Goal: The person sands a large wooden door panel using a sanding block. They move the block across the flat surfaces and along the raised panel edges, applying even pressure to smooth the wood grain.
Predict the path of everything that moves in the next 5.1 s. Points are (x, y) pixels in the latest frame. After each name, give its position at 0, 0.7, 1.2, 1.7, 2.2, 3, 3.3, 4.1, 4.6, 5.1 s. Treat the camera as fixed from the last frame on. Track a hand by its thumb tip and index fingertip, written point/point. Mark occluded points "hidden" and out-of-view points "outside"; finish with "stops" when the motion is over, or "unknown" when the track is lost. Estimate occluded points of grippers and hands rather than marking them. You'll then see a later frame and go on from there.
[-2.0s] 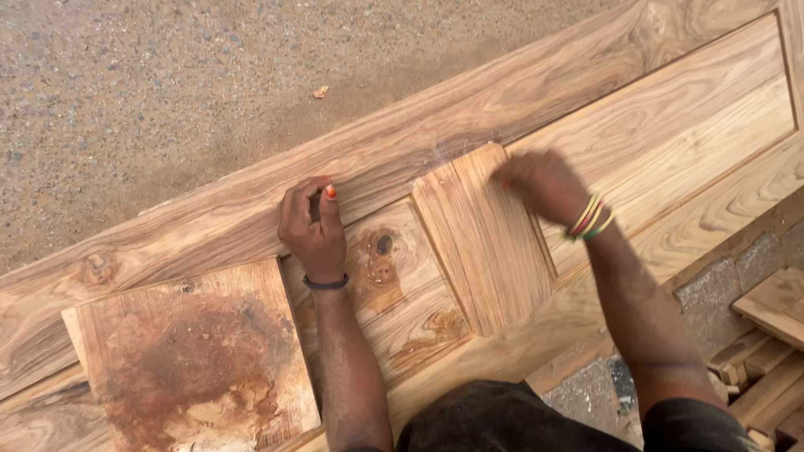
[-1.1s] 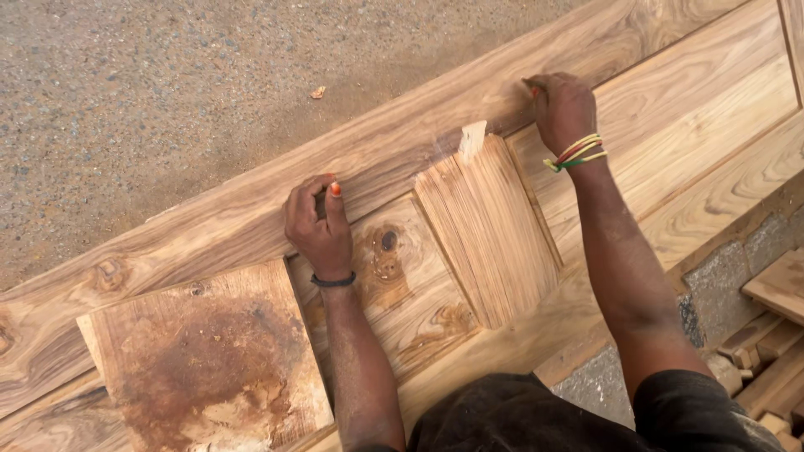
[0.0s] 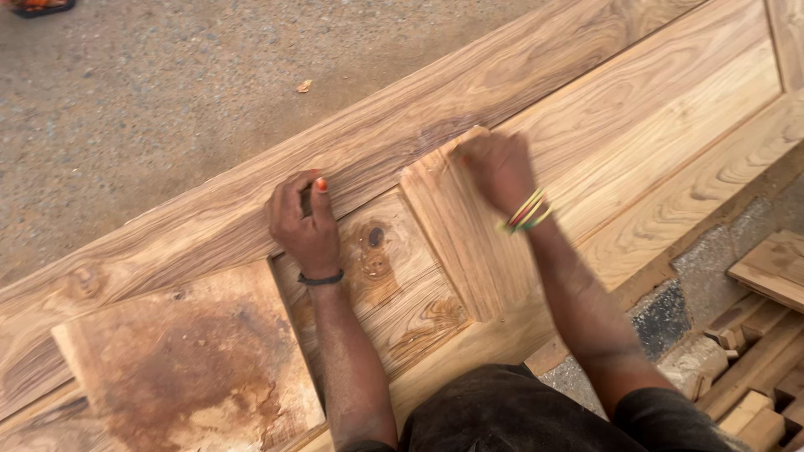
small metal putty scraper: (462, 153) (468, 119) (422, 206) (430, 151) (443, 140) (440, 171) (439, 126) (437, 92) (457, 128) (423, 140)
left hand: (318, 176)/(315, 176) (324, 176)/(318, 174) (329, 177)/(325, 175) (332, 178)/(330, 175) (333, 174)/(329, 174) (333, 172)/(329, 170) (333, 174)/(331, 171) (334, 171)/(332, 169) (334, 171)/(331, 168) (339, 175)/(337, 174)
right hand: (465, 157)/(458, 155) (470, 114)/(467, 116) (422, 203)/(420, 201) (427, 148)/(421, 138) (455, 129)/(447, 129) (453, 166)/(442, 167) (450, 119)/(437, 120) (443, 90)/(432, 80) (473, 122)/(468, 123) (431, 132)/(426, 139)

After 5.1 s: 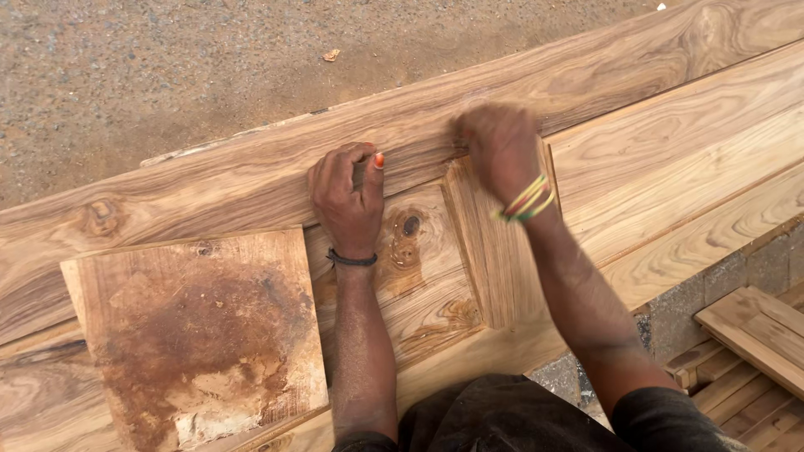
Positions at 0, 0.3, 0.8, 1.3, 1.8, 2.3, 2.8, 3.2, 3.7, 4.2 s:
small metal putty scraper: (459, 129) (455, 190) (477, 126) (498, 85) (486, 183) (492, 210) (602, 292) (543, 321) (499, 345) (521, 302)
right hand: (469, 123)/(461, 129) (468, 189)/(457, 185) (492, 120)/(482, 115) (507, 89)/(496, 87) (488, 184)/(482, 181) (499, 210)/(492, 206) (601, 296)/(590, 285) (544, 325)/(545, 315) (500, 356)/(496, 336) (519, 311)/(518, 300)

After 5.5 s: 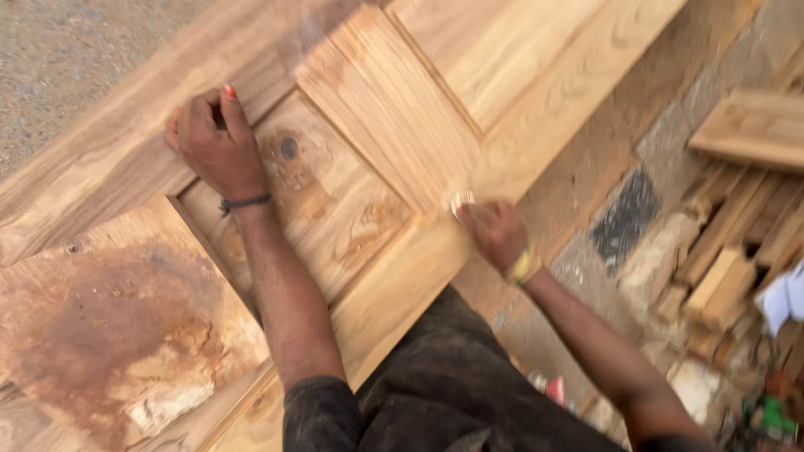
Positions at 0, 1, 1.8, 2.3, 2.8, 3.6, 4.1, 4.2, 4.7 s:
small metal putty scraper: (462, 206) (489, 166) (441, 241) (483, 179) (508, 159) (445, 233) (494, 175) (480, 197) (508, 153)
left hand: (227, 87)/(229, 102) (234, 98)/(228, 111) (237, 114)/(231, 132) (234, 121)/(230, 134) (237, 133)/(233, 144) (240, 123)/(233, 138) (238, 121)/(234, 132) (240, 122)/(236, 136) (238, 115)/(233, 135)
right hand: (472, 213)/(458, 201) (493, 172)/(485, 165) (449, 246)/(440, 239) (483, 186)/(479, 167) (506, 158)/(495, 158) (450, 234)/(445, 226) (501, 175)/(493, 167) (486, 199)/(479, 186) (511, 160)/(502, 157)

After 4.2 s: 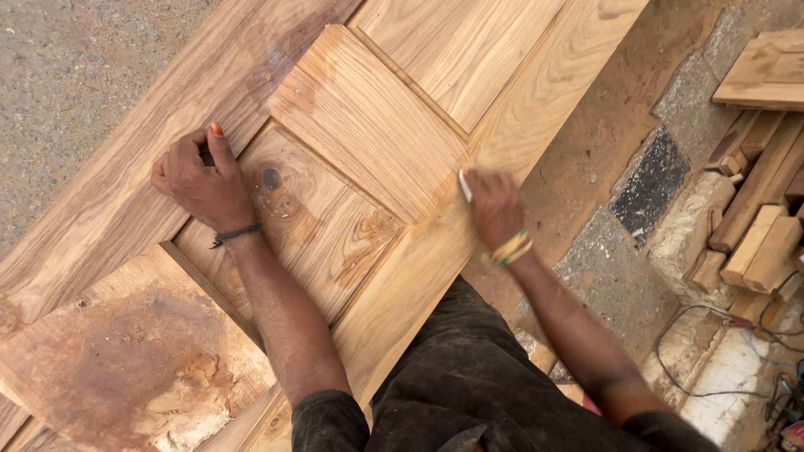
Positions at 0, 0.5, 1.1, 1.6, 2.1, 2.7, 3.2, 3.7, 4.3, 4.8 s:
small metal putty scraper: (466, 186) (495, 138) (462, 221) (430, 262) (478, 142) (418, 279) (434, 192) (467, 261) (443, 216) (462, 227)
left hand: (214, 129)/(214, 143) (211, 123)/(209, 142) (209, 129)/(209, 138) (208, 140)/(207, 154) (229, 163)/(229, 169) (228, 169)/(229, 173) (263, 211)/(254, 211) (294, 227)/(281, 227) (308, 254)/(287, 246) (288, 280)/(273, 281)
right hand: (473, 188)/(464, 175) (498, 145)/(490, 143) (467, 224)/(452, 217) (439, 257)/(421, 242) (481, 141)/(473, 134) (424, 279)/(417, 274) (440, 200)/(430, 187) (475, 264)/(469, 254) (451, 200)/(439, 196) (470, 209)/(460, 209)

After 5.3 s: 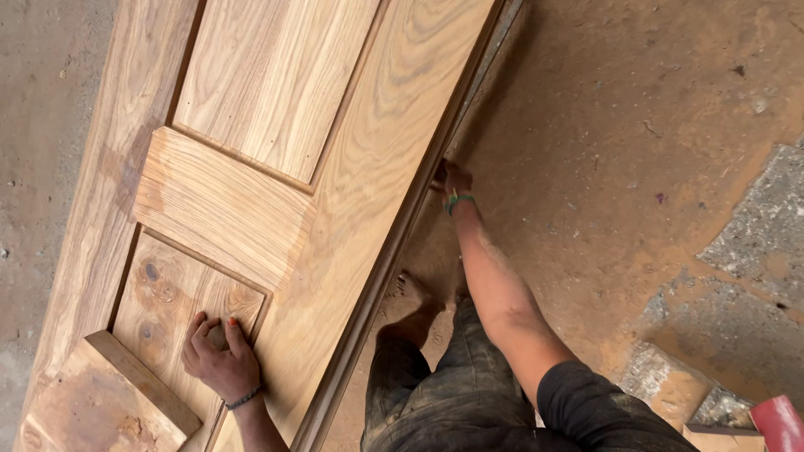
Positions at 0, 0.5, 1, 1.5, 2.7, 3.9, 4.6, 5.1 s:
small metal putty scraper: (441, 173) (452, 156) (464, 138) (477, 119) (226, 258) (183, 366) (163, 339) (192, 256)
stained square wooden board with putty: (100, 412) (100, 412) (100, 412) (100, 412) (100, 412) (86, 395) (128, 343) (135, 236)
left hand: (230, 318)/(218, 322) (229, 311)/(212, 313) (234, 305)/(218, 309) (248, 291)/(222, 295) (168, 402)/(166, 387) (152, 396)/(167, 375) (188, 345)/(180, 338) (178, 255)/(173, 246)
right hand: (448, 154)/(442, 154) (442, 127)/(423, 118) (436, 128)/(421, 122) (492, 106)/(481, 111) (230, 261)/(224, 253) (181, 366)/(189, 365) (157, 339)/(162, 335) (185, 259)/(192, 246)

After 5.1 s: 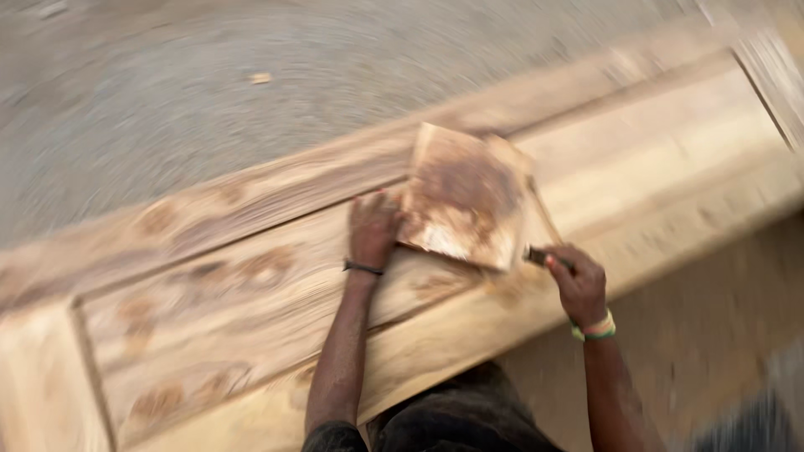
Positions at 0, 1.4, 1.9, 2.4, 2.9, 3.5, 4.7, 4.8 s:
small metal putty scraper: (541, 257) (593, 184) (497, 191) (579, 129) (558, 123) (566, 124) (563, 142) (587, 133)
stained square wooden board with putty: (464, 197) (558, 157) (468, 167) (449, 159) (438, 157) (428, 156) stops
left hand: (403, 216)/(396, 204) (521, 242)/(466, 214) (447, 266)/(391, 265) (442, 251)/(396, 242) (444, 241)/(410, 227) (443, 241)/(412, 223) (447, 237)/(435, 227) (449, 238)/(436, 227)
right hand: (548, 258)/(546, 252) (611, 180)/(598, 173) (516, 188)/(504, 187) (584, 131)/(578, 122) (560, 131)/(555, 120) (574, 121)/(569, 123) (568, 141)/(565, 138) (593, 134)/(586, 131)

